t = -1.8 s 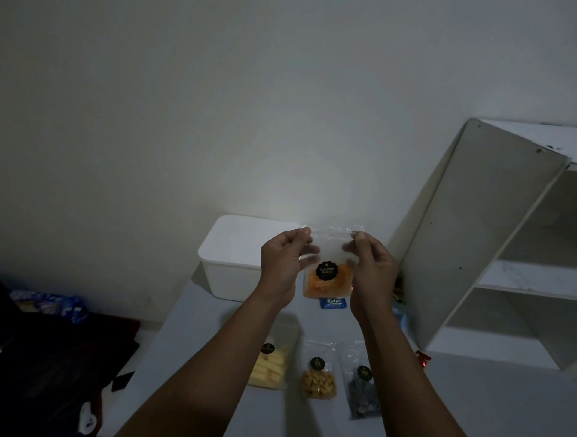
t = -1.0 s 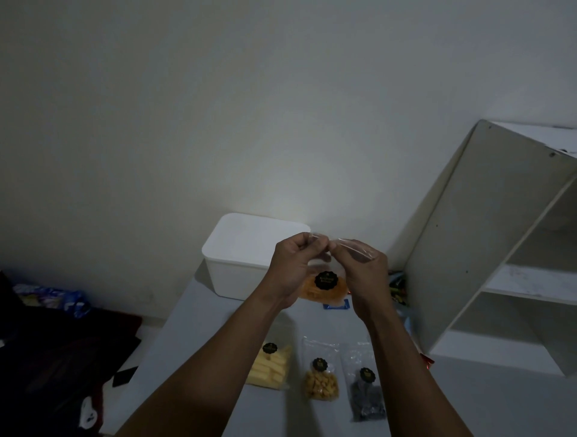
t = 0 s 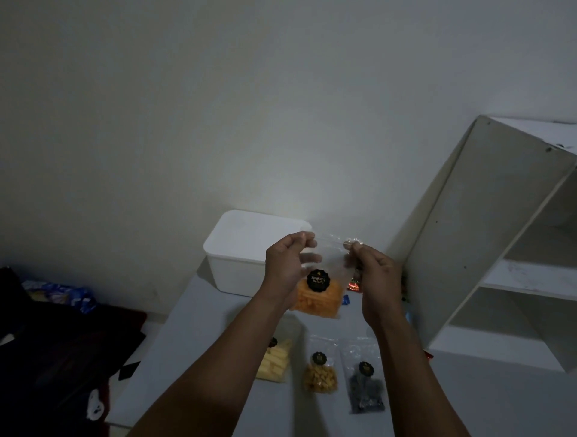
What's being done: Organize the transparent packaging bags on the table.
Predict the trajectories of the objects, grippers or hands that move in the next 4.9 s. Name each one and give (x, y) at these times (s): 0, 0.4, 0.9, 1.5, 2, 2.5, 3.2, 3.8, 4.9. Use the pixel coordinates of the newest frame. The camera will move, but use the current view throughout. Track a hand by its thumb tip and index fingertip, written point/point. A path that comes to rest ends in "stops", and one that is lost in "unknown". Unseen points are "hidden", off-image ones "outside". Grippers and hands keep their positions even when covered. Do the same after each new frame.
clear bag of orange snacks: (320, 279) (329, 293) (318, 298) (321, 299) (321, 287) (319, 289) (355, 326) (408, 385) hidden
left hand: (303, 236)/(315, 237) (321, 249)/(320, 257) (322, 265)/(326, 265) (323, 280)/(326, 269) (325, 284)/(321, 267) (320, 274)/(316, 254) (352, 319)/(350, 324) (420, 388)/(410, 375) (309, 289)/(290, 278)
right hand: (356, 244)/(344, 244) (335, 274)/(329, 265) (336, 266)/(324, 273) (333, 267)/(324, 277) (333, 279)/(330, 264) (323, 284)/(322, 270) (382, 309)/(376, 311) (428, 395)/(432, 386) (336, 272)/(335, 266)

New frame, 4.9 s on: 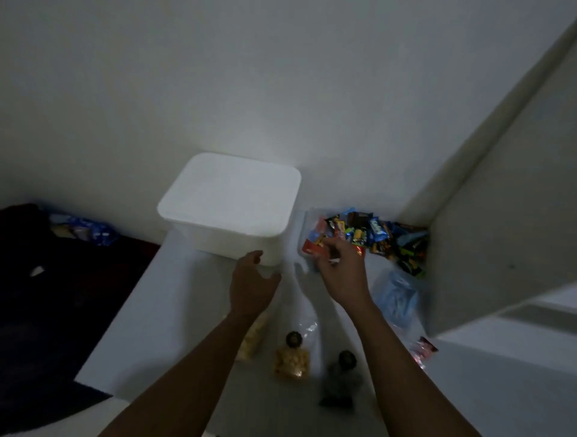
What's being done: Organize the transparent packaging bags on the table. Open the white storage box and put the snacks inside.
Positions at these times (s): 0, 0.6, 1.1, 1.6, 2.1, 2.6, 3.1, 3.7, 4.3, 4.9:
clear bag of yellow sticks: (252, 337) (252, 337) (252, 337) (252, 337) (252, 337) (252, 337) (252, 337) (252, 337) (252, 337) (246, 325)
white storage box lid: (233, 194) (235, 196) (235, 192) (231, 180) (230, 179) (227, 164) (189, 237) (156, 328) (167, 327) (158, 325)
left hand: (282, 272)/(261, 254) (190, 232)/(168, 208) (180, 221)/(169, 204) (169, 189)/(166, 166) (164, 188)/(164, 165) (153, 200)/(140, 162) (108, 290)/(104, 248) (70, 383)/(74, 342) (86, 360)/(96, 335) (229, 352)/(232, 309)
right hand: (317, 254)/(318, 245) (200, 232)/(211, 214) (193, 210)/(203, 198) (196, 199)/(238, 171) (213, 198)/(278, 177) (207, 208)/(266, 169) (167, 299)/(205, 262) (129, 394)/(175, 352) (146, 386)/(172, 373) (277, 372)/(283, 367)

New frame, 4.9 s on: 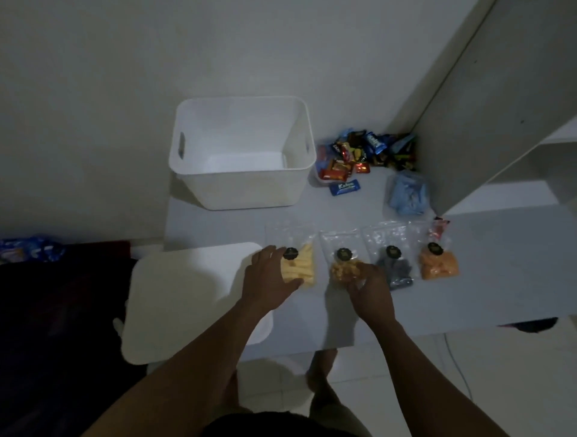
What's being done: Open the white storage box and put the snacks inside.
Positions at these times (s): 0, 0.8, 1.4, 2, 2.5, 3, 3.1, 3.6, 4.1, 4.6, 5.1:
clear bag of yellow sticks: (294, 259) (297, 250) (266, 120) (249, 120) (246, 129) (262, 137) (264, 136) (271, 146) stops
clear bag of golden snacks: (343, 259) (345, 246) (350, 109) (280, 97) (274, 117) (274, 130) (279, 135) (283, 148) hidden hidden hidden
left hand: (303, 278)/(284, 246) (320, 265)/(302, 238) (304, 135)/(253, 103) (242, 85)/(244, 100) (247, 112)/(239, 107) (254, 132)/(258, 133) (273, 142)/(271, 134) (290, 150)/(287, 139) (317, 116)/(304, 101) (412, 230)/(389, 211) (412, 269)/(398, 241)
right hand: (348, 279)/(349, 274) (343, 266)/(347, 248) (344, 145)/(365, 106) (296, 89)/(292, 81) (284, 107)/(284, 94) (279, 126)/(271, 137) (281, 129)/(273, 138) (286, 114)/(291, 123) (354, 103)/(346, 120) (445, 218)/(441, 223) (442, 269)/(439, 236)

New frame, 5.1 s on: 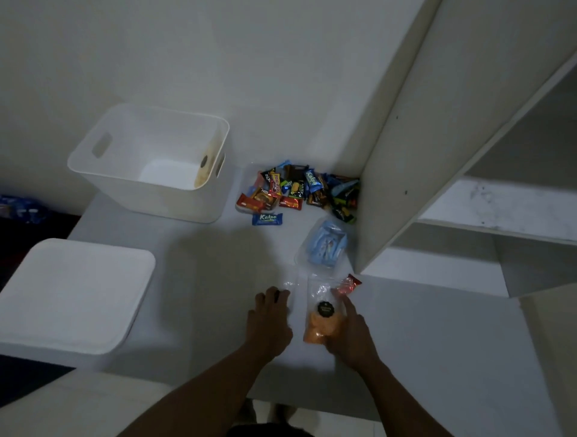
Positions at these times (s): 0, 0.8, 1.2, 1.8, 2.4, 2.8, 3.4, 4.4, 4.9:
clear bag of orange snacks: (325, 311) (286, 208) (208, 149) (165, 149) (192, 173) (200, 178) hidden hidden hidden
clear bag of dark snacks: (280, 301) (237, 215) (176, 159) (165, 158) (191, 186) (198, 189) hidden (194, 188) (194, 188)
clear tub of light blue packets: (326, 244) (326, 244) (326, 244) (326, 244) (326, 244) (326, 244) (326, 244) (323, 230) (318, 225)
clear tub of red and blue wafers: (252, 188) (252, 188) (252, 188) (252, 188) (252, 188) (252, 188) (252, 188) (258, 188) (262, 183)
left hand: (288, 324)/(287, 290) (237, 212)/(225, 194) (165, 145)/(131, 133) (149, 131)/(140, 140) (187, 158)/(194, 167) (192, 163)/(205, 152) (208, 131)/(207, 113) (259, 184)/(247, 196) (258, 183)/(252, 190)
right hand: (318, 334)/(334, 296) (293, 213)/(294, 200) (224, 141)/(222, 130) (183, 131)/(173, 143) (188, 164)/(199, 163) (203, 161)/(207, 156) (228, 177)/(230, 178) (301, 223)/(328, 236) (298, 227)/(337, 219)

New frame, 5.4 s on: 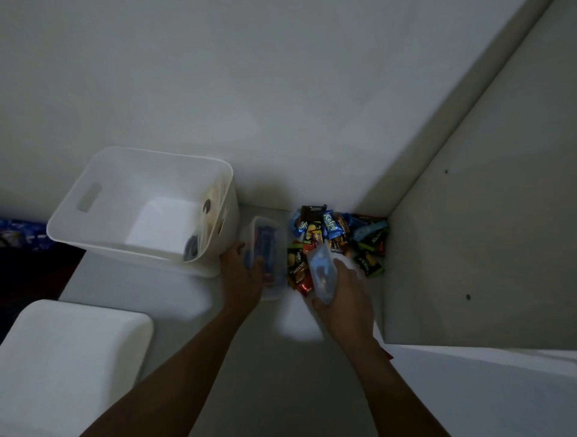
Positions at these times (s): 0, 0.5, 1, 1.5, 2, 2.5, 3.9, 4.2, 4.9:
clear tub of light blue packets: (323, 272) (316, 281) (325, 281) (225, 340) (204, 347) (200, 362) (159, 211) (165, 216) (138, 214)
clear tub of red and blue wafers: (268, 255) (255, 301) (245, 326) (212, 355) (205, 370) (201, 389) (163, 243) (169, 247) (155, 240)
left hand: (258, 260)/(244, 251) (235, 302)/(230, 294) (222, 333)/(220, 324) (193, 370)/(200, 361) (181, 375)/(178, 334) (184, 403)/(188, 343) (133, 233)/(146, 189) (143, 241)/(149, 201) (131, 228)/(137, 205)
right hand: (311, 297)/(335, 264) (298, 312)/(321, 290) (288, 307)/(334, 285) (178, 389)/(239, 337) (179, 378)/(216, 346) (195, 392)/(207, 368) (148, 237)/(156, 201) (136, 223)/(153, 217) (141, 225)/(144, 203)

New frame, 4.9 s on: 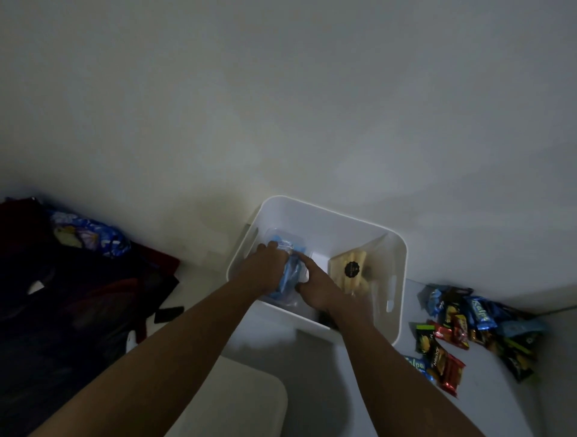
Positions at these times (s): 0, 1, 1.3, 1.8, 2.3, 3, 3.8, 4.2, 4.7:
clear tub of red and blue wafers: (288, 292) (293, 275) (293, 275) (293, 275) (293, 275) (293, 275) (293, 275) hidden hidden
blue Kalpa wafer packet: (417, 367) (417, 367) (429, 374) (398, 342) (402, 321) hidden hidden hidden hidden
bunch of red, brown and green snack packets: (442, 354) (442, 354) (445, 358) (443, 352) (439, 325) (445, 329) (416, 263) (351, 285) (338, 293)
bunch of blue and black snack packets: (489, 322) (489, 322) (489, 322) (489, 322) (488, 316) (497, 321) (534, 273) (391, 260) (350, 253)
left hand: (285, 281)/(287, 256) (462, 415)/(450, 380) (461, 408)/(439, 352) (481, 392)/(438, 321) (469, 342)/(455, 313) (462, 347)/(461, 333) (441, 297)/(429, 283) (353, 310)/(339, 302) (349, 316)/(329, 299)
right hand: (301, 283)/(300, 257) outside outside/(522, 435) (488, 357)/(530, 344) (475, 324)/(503, 314) (495, 338)/(497, 320) (500, 300)/(516, 264) (390, 264)/(385, 246) (343, 234)/(342, 242)

